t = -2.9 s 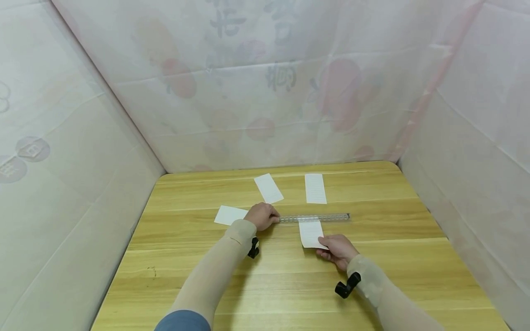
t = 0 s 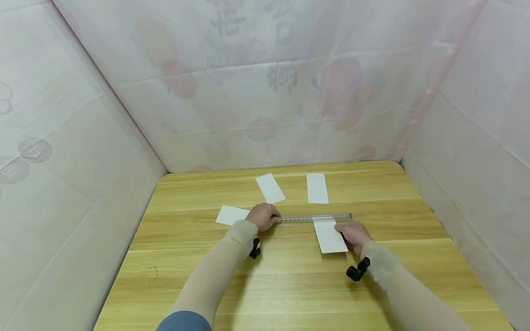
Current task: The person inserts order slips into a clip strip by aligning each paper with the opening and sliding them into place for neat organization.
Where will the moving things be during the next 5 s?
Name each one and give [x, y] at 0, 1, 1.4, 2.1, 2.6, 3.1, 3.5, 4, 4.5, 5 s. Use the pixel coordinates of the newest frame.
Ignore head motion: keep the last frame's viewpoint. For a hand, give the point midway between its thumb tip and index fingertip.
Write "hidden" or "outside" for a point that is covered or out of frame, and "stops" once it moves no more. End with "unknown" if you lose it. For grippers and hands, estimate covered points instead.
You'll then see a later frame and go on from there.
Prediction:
white paper order slip: [329, 235] [331, 233] [334, 232] [336, 232] [338, 232] [339, 232] [341, 231] [343, 232] stops
right hand: [344, 233] [351, 232] [352, 232] [352, 229] [354, 230] [357, 230] [359, 229] [361, 229] stops

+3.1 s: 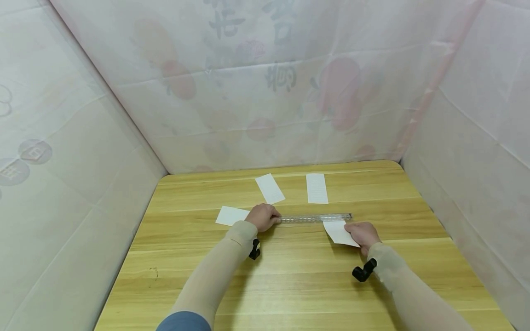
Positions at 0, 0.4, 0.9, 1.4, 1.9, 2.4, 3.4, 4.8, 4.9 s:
right hand: [356, 229] [359, 229] [360, 229] [364, 229] [363, 229] [363, 228] [362, 230] [348, 217] [347, 218]

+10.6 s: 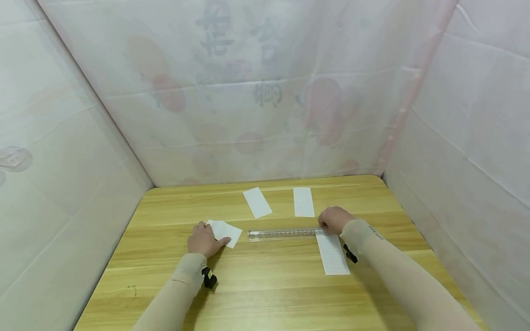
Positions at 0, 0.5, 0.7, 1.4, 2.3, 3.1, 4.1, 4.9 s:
white paper order slip: [224, 232] [225, 236] [223, 237] [223, 237] [222, 239] [222, 239] [218, 242] [220, 244]
left hand: [225, 236] [224, 234] [220, 233] [222, 242] [222, 245] [223, 245] [218, 241] [223, 249]

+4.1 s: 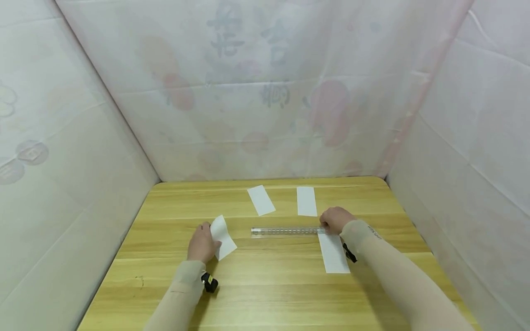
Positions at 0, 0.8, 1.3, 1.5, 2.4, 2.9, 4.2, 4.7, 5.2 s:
white paper order slip: [222, 237] [224, 240] [221, 237] [222, 236] [240, 241] [249, 249] [259, 255] stops
left hand: [222, 236] [227, 245] [226, 243] [226, 238] [236, 233] [250, 245] [258, 250] stops

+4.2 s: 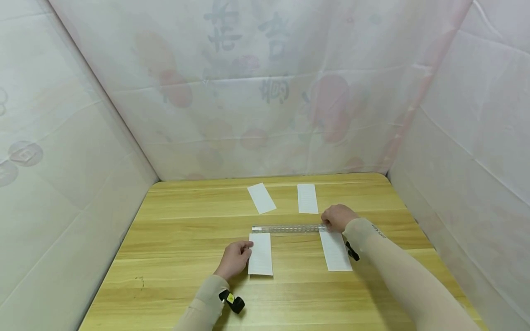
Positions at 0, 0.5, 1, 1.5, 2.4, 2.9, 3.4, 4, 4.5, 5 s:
white paper order slip: [260, 254] [261, 252] [262, 252] [264, 251] [264, 250] [264, 250] [265, 250] [266, 250] [268, 249] [270, 248]

